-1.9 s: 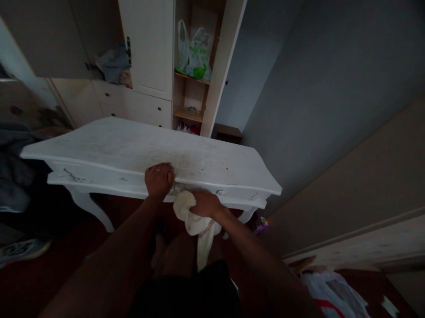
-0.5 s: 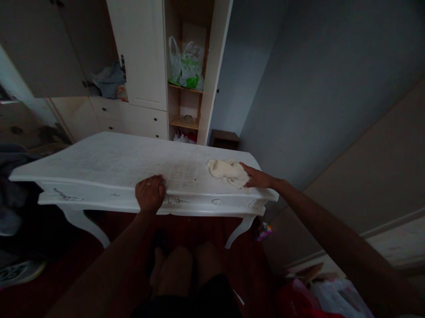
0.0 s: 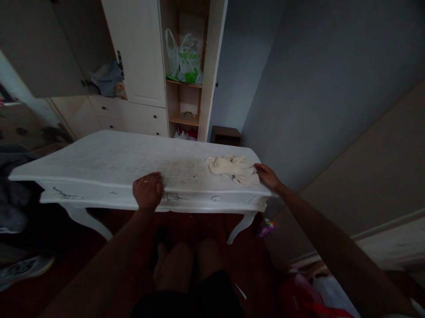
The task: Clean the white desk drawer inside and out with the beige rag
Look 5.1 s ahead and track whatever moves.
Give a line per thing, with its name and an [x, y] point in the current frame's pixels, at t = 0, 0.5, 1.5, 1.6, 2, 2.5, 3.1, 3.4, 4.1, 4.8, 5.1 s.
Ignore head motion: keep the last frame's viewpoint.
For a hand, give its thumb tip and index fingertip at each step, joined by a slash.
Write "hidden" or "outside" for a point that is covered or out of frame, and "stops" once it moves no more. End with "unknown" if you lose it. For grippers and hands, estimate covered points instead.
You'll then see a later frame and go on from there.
white desk drawer: [215, 199] [215, 199] [215, 199] [215, 199] [219, 198] [219, 199] [220, 202] [218, 212] [220, 224] stops
left hand: [158, 182]/[162, 177] [158, 181]/[162, 177] [199, 200]/[206, 207] [204, 201]/[211, 205] [215, 197]/[219, 199] [215, 198]/[221, 201] [214, 202]/[220, 207] [215, 220]/[223, 227] [220, 247]/[228, 255] [234, 284]/[231, 260] [234, 283]/[229, 260]
right hand: [255, 172]/[252, 164] [262, 165]/[261, 169] [260, 168]/[259, 169] stops

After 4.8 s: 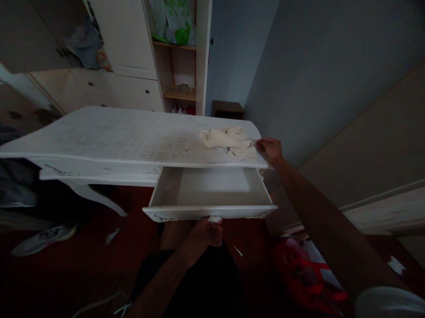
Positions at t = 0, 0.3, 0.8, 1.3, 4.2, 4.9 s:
white desk drawer: [210, 194] [210, 194] [211, 194] [210, 194] hidden [213, 216]
left hand: [223, 244]/[222, 226] [224, 243]/[221, 225] [224, 241]/[222, 225] [225, 229]/[223, 227] unknown
right hand: [258, 141]/[258, 144] [259, 141]/[258, 143] [259, 141]/[258, 144] [259, 141]/[258, 143] [257, 142]/[255, 145] [253, 132]/[254, 133]

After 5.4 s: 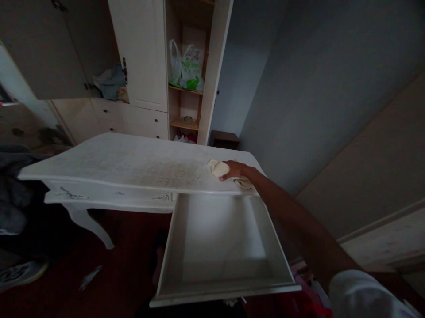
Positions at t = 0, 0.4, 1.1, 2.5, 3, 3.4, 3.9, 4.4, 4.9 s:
beige rag: [224, 170] [227, 185] [228, 237] [198, 232] [191, 238] [190, 253] [232, 257] [235, 232] [238, 213]
white desk drawer: [222, 246] [220, 248] [218, 251] [224, 246] [226, 238] [227, 238] [224, 237] [222, 241] [217, 249]
right hand: [221, 181]/[219, 165] [229, 191]/[225, 181] [239, 252]/[231, 227] [188, 208]/[187, 201] [186, 258]/[183, 244] [187, 271]/[184, 275] [240, 273]/[234, 278] unknown

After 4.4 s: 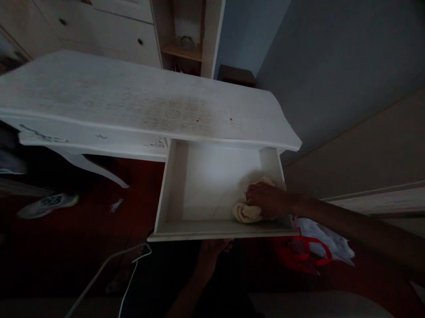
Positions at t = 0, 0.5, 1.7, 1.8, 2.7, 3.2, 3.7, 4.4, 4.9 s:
beige rag: [237, 182] [242, 166] [183, 188] [181, 199] [260, 213] [252, 175] [241, 164] [238, 158] [215, 158]
white desk drawer: [222, 190] [217, 196] [227, 189] [227, 189] [213, 196] [211, 195] [212, 196] stops

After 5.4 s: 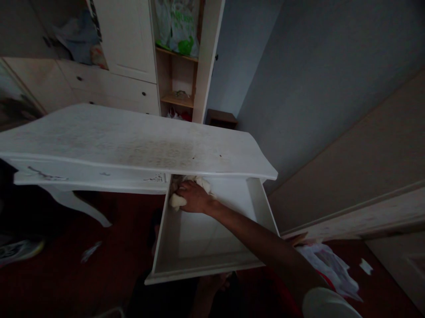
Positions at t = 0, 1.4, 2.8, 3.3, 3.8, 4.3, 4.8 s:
beige rag: [185, 192] [217, 235] [227, 149] [234, 152] stops
white desk drawer: [214, 230] [221, 222] [218, 223] [215, 224] [213, 226] [218, 222] [222, 219]
left hand: [222, 272]/[227, 273] [224, 275]/[227, 277] [219, 267]/[219, 261] unknown
right hand: [178, 206]/[177, 197] [228, 242]/[218, 247] [231, 162]/[231, 142] [272, 159]/[281, 155] [260, 155]/[261, 163] [260, 156]/[264, 163] [260, 156]/[265, 162]

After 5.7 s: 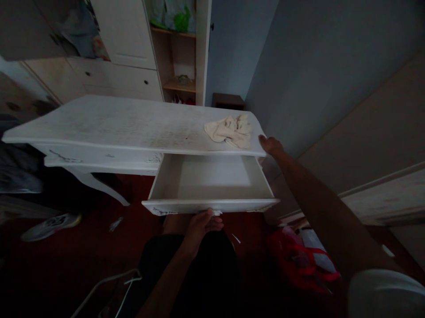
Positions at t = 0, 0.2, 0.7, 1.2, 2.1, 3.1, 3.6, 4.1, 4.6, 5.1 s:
beige rag: [229, 130] [229, 130] [229, 130] [229, 130] [229, 130] [229, 130] [229, 130] [216, 139] [199, 150] [185, 170]
white desk drawer: [211, 185] [209, 182] [209, 173] [212, 165] stops
left hand: [212, 209]/[218, 217] [211, 200]/[216, 209] [210, 180]/[214, 189] [209, 166]/[213, 171] [210, 161]/[212, 163] [150, 121]/[151, 122] [141, 127]/[138, 130] stops
right hand: [259, 136]/[265, 143] [259, 136]/[265, 143] [259, 136]/[265, 143] [259, 136]/[265, 143] [260, 136]/[265, 144] [259, 137]/[265, 144] [259, 132]/[266, 133] unknown

